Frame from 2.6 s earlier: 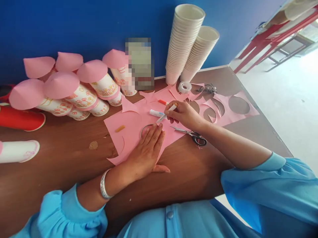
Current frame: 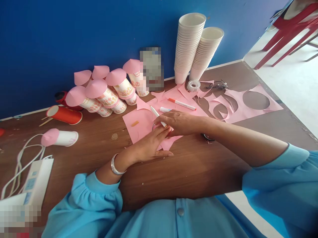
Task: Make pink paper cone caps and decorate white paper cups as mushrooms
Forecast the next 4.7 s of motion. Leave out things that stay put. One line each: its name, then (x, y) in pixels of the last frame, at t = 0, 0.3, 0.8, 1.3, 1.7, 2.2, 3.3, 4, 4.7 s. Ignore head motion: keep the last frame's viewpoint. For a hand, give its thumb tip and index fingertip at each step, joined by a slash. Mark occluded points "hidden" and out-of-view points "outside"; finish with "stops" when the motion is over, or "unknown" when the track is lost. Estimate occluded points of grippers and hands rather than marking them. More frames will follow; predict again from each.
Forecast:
white marker pen: (158, 116) (157, 116) (140, 118) (129, 138) (150, 149) (155, 151) (141, 143) (144, 146) (147, 156)
left hand: (172, 155)/(174, 129) (154, 126)/(159, 124) (141, 128)/(144, 125) (127, 142)/(124, 139) (147, 153)/(145, 151) (151, 158)/(152, 155) (139, 150)/(141, 147) (141, 156)/(144, 153) (145, 163)/(143, 162)
right hand: (166, 134)/(156, 127) (167, 134)/(156, 124) (169, 134)/(148, 115) (170, 135)/(154, 120) (168, 135)/(154, 125) (167, 136)/(155, 126) (166, 137)/(153, 130) stops

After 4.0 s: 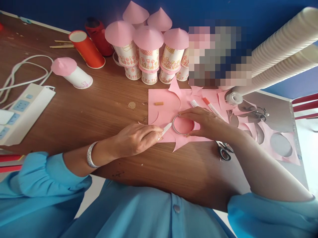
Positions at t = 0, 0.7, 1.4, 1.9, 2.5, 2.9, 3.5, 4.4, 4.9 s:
white marker pen: (165, 130) (171, 143) (201, 114) (204, 122) (226, 135) (196, 153) (183, 147) (185, 145) (192, 149)
left hand: (158, 138)/(163, 138) (163, 148)/(168, 147) (185, 105)/(178, 108) (190, 111)/(184, 113) (206, 124)/(209, 116) (181, 120)/(197, 120) (177, 123)/(191, 122) (177, 123)/(191, 121) (177, 120)/(190, 121)
right hand: (185, 132)/(176, 120) (185, 132)/(176, 120) (186, 132)/(179, 106) (218, 123)/(215, 110) (224, 135)/(217, 131) (195, 155)/(191, 152) (187, 153)/(178, 147) (190, 150)/(181, 146) (194, 151)/(189, 147)

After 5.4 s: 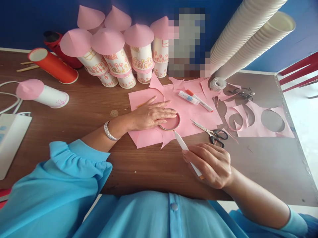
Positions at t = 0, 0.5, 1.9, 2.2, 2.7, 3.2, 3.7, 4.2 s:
white marker pen: (188, 154) (188, 151) (190, 127) (191, 128) (185, 135) (183, 136) (209, 99) (209, 104)
orange marker cap: hidden hidden (141, 104) (161, 123) (163, 130) (166, 132) (185, 110) (200, 93)
thin tape ring: (169, 120) (169, 120) (169, 120) (169, 120) (169, 120) (169, 120) (166, 117) (162, 115)
left hand: (163, 119)/(177, 118) (167, 115)/(177, 113) (143, 106)/(142, 106) (161, 123)/(160, 121) (163, 130)/(164, 129) (164, 134)/(169, 133) (160, 122)/(160, 108) (162, 124)/(160, 102)
right hand: (191, 161)/(182, 155) (192, 158)/(184, 151) (196, 131)/(192, 128) (199, 130)/(194, 129) (189, 136)/(184, 133) (189, 137)/(181, 140) (223, 100)/(217, 94) (195, 127)/(193, 123)

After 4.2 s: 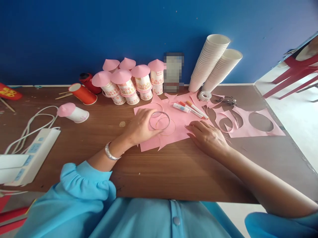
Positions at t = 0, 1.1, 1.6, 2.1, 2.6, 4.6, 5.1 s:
thin tape ring: (160, 121) (118, 120) stops
pink paper sheet: (160, 128) (160, 127) (166, 133) (162, 125) (162, 120) (152, 106) (158, 110)
black-handled scissors: hidden (190, 129) (199, 132) (206, 134) (210, 135) (184, 133) (186, 131)
left hand: (161, 129)/(158, 112) (157, 127)/(155, 120) (157, 137)/(157, 132) (158, 123)/(158, 121) (155, 120)/(154, 116) (156, 117)/(152, 108) unknown
right hand: (189, 131)/(187, 128) (195, 135)/(194, 141) (204, 135)/(205, 137) (215, 138)/(210, 131) (223, 140)/(212, 131) (184, 149)/(178, 131) (184, 145)/(174, 133)

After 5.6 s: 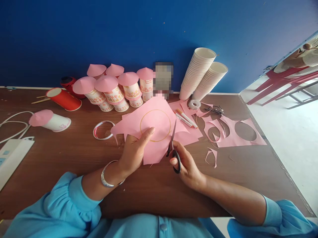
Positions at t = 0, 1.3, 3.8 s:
pink paper sheet: (152, 128) (151, 129) (153, 134)
left hand: (152, 129)/(152, 128) (149, 132)/(140, 147) (160, 130)/(156, 137)
right hand: (171, 160)/(164, 148) (171, 154)/(167, 148) (175, 153)/(171, 152)

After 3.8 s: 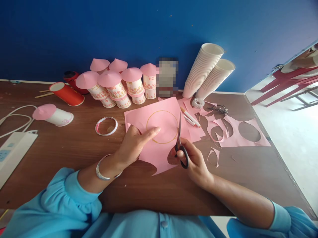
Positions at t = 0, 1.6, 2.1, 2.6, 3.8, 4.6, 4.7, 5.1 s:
pink paper sheet: (156, 131) hidden hidden (153, 130) (149, 129) (146, 130) (146, 131) (147, 134)
black-handled scissors: (179, 144) (178, 144) (177, 144) (177, 144) (176, 146) stops
right hand: (177, 150)/(174, 150) (176, 149)/(172, 149) (176, 150)/(171, 149) (176, 149)/(170, 147) (174, 150)/(169, 150) stops

